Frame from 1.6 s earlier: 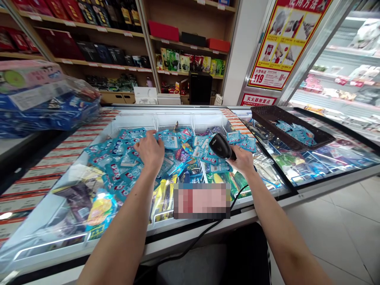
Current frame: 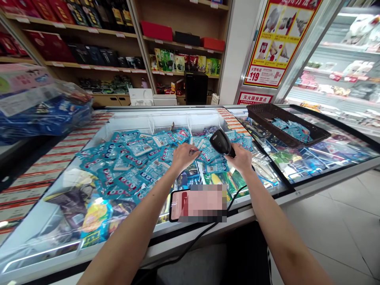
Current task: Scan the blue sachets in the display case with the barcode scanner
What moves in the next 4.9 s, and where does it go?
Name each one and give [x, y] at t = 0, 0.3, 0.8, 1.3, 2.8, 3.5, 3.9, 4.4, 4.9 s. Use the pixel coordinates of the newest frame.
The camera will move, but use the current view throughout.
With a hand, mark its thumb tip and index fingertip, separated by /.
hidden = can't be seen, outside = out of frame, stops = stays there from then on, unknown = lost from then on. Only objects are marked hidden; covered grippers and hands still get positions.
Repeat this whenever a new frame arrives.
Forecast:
black barcode scanner: [222, 143] [222, 144] [217, 148] [210, 153] [213, 150] [215, 148] [217, 146] [217, 147] [212, 151]
blue sachet: [201, 146] [201, 147] [184, 136] [184, 138] [169, 135] [139, 149] stops
blue sachet: hidden hidden hidden hidden hidden [200, 151] [200, 151] [199, 150] [190, 142]
left hand: [202, 152]/[198, 152] [204, 155]/[198, 150] [180, 141]/[173, 139] [178, 143]/[172, 140] [164, 138]/[157, 133] [184, 154]/[183, 149] [185, 149]/[182, 148] [199, 156]/[191, 154] [186, 146]/[183, 141]
right hand: [226, 153]/[229, 145] [226, 153]/[229, 145] [222, 156]/[224, 148] [217, 160]/[217, 152] [219, 157]/[219, 150] [221, 156]/[222, 148] [221, 155]/[224, 146] [221, 155]/[224, 147] [218, 159]/[219, 151]

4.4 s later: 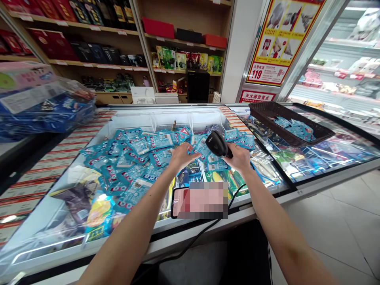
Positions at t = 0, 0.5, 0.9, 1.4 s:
blue sachet: [200, 148] [192, 140] stops
left hand: [200, 154]/[192, 152] [187, 144]/[184, 139] stops

